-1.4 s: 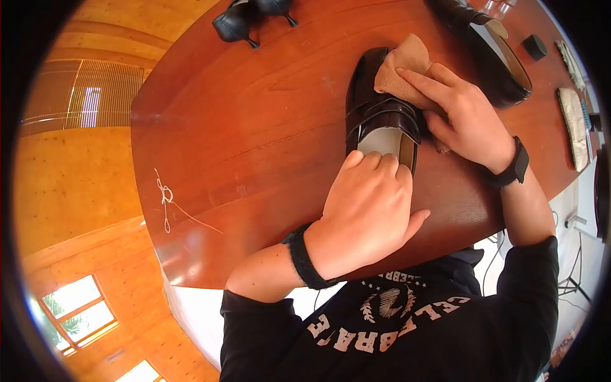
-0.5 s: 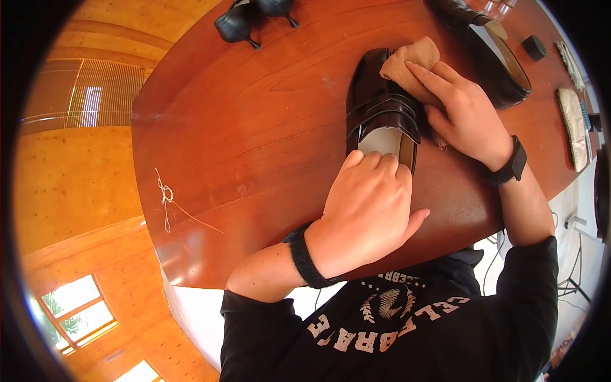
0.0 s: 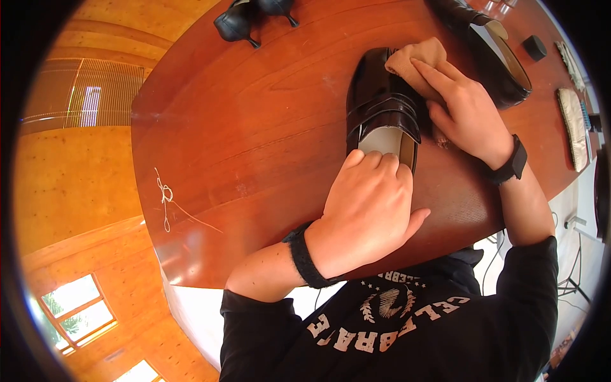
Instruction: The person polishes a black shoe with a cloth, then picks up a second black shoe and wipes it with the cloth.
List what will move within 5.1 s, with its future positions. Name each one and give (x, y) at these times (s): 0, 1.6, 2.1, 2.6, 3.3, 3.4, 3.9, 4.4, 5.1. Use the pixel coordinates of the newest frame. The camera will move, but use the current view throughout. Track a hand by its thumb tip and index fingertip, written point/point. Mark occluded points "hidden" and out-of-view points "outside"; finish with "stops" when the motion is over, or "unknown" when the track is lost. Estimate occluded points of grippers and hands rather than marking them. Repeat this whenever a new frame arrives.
tan polishing cloth: (418, 66) (422, 66) (412, 68) (407, 69) (400, 69) (400, 69) (400, 68) (399, 70) (411, 63)
right hand: (437, 103)/(416, 64) (436, 103)/(421, 61) (436, 105)/(412, 66) (437, 108)/(410, 73) (431, 106)/(404, 78) (430, 106)/(403, 76) (439, 107)/(406, 72) (439, 107)/(407, 75) (444, 100)/(414, 69)

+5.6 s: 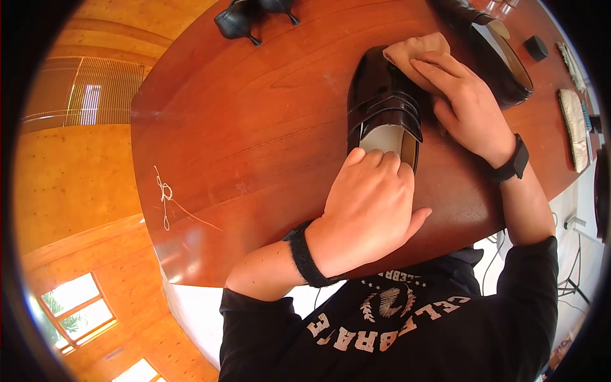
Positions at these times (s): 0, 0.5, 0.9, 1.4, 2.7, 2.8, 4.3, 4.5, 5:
tan polishing cloth: (417, 60) (412, 61) (412, 61) (409, 64) (413, 62) (401, 68) (414, 61) (402, 68) (403, 68)
right hand: (445, 98)/(418, 63) (442, 100)/(414, 65) (444, 101)/(415, 67) (444, 102)/(413, 68) (444, 102)/(414, 66) (439, 107)/(409, 72) (442, 101)/(414, 64) (439, 107)/(409, 70) (438, 107)/(407, 70)

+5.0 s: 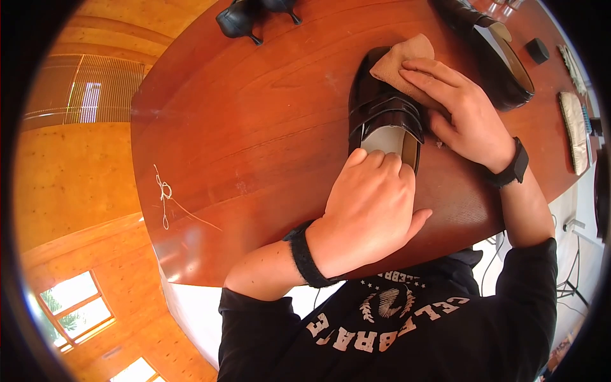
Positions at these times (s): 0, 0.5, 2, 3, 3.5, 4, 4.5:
tan polishing cloth: (404, 69) (405, 68) (413, 62) (413, 66) (409, 68) (418, 62) (413, 65)
left hand: (418, 212)/(395, 190) (418, 212)/(394, 190) (417, 210)/(395, 190) (401, 203)/(393, 196) stops

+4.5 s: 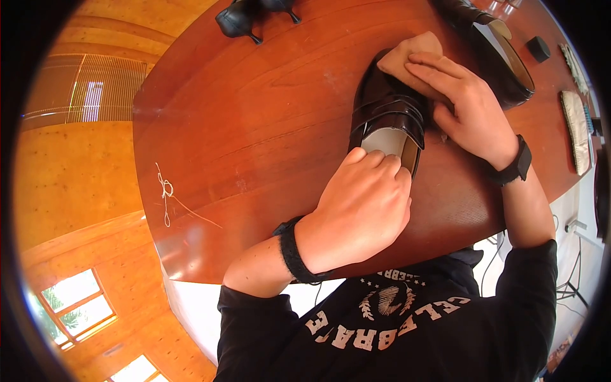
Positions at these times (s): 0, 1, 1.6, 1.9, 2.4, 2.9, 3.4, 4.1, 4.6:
black leather loafer: (388, 123) (387, 124) (387, 124) (387, 124) (387, 124) (386, 122) (395, 106) (410, 105) (394, 119)
tan polishing cloth: (411, 63) (416, 60) (406, 67) (414, 61) (416, 62) (418, 61) (416, 49) (425, 48) (416, 72)
right hand: (444, 100)/(416, 64) (445, 100)/(417, 64) (442, 105)/(411, 70) (444, 101)/(415, 65) (447, 101)/(418, 66) (448, 97)/(419, 61) (453, 92)/(422, 52) (463, 94)/(429, 50) (454, 125)/(420, 100)

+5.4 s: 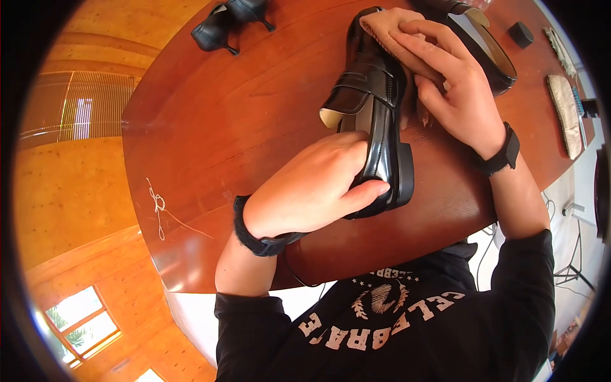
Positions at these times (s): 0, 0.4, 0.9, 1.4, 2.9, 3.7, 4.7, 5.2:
black leather loafer: (375, 107) (370, 111) (383, 126) (380, 126) (382, 125) (380, 125) (390, 121) (387, 120)
tan polishing cloth: (396, 37) (387, 46) (395, 47) (396, 44) (398, 53) (395, 61) (405, 43) (393, 49)
left hand: (376, 188)/(376, 160) (380, 195)/(379, 168) (384, 213)/(385, 188) (379, 213)/(377, 190) (379, 214)/(375, 190) (378, 214)/(376, 191) (399, 210)/(383, 194) (404, 207)/(390, 194)
right hand: (430, 79)/(397, 39) (435, 88)/(393, 52) (440, 86)/(399, 53) (437, 80)/(399, 39) (437, 92)/(403, 54) (436, 98)/(398, 65) (438, 71)/(407, 39) (435, 79)/(399, 51)

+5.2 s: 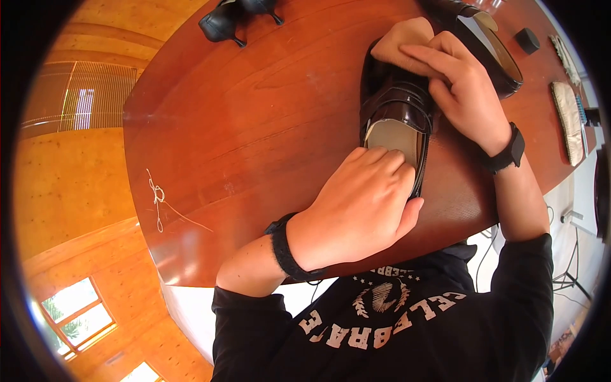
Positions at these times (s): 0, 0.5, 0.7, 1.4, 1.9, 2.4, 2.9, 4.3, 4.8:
black leather loafer: (396, 117) (395, 116) (396, 115) (394, 116) (393, 132) (387, 131) (382, 134) stops
tan polishing cloth: (404, 47) (401, 54) (403, 41) (401, 41) (405, 47) (386, 54) (373, 77) (396, 49) (397, 46)
left hand: (410, 204)/(396, 190) (408, 204)/(395, 189) (408, 205)/(394, 190) (404, 206)/(391, 191) (403, 236)/(390, 199) (396, 236)/(391, 195) (398, 232)/(387, 202) stops
right hand: (443, 79)/(410, 49) (438, 87)/(404, 63) (440, 72)/(409, 45) (442, 74)/(408, 44) (440, 73)/(414, 45) (433, 87)/(392, 60) (413, 105)/(383, 77) (410, 73)/(400, 46) (422, 62)/(412, 43)

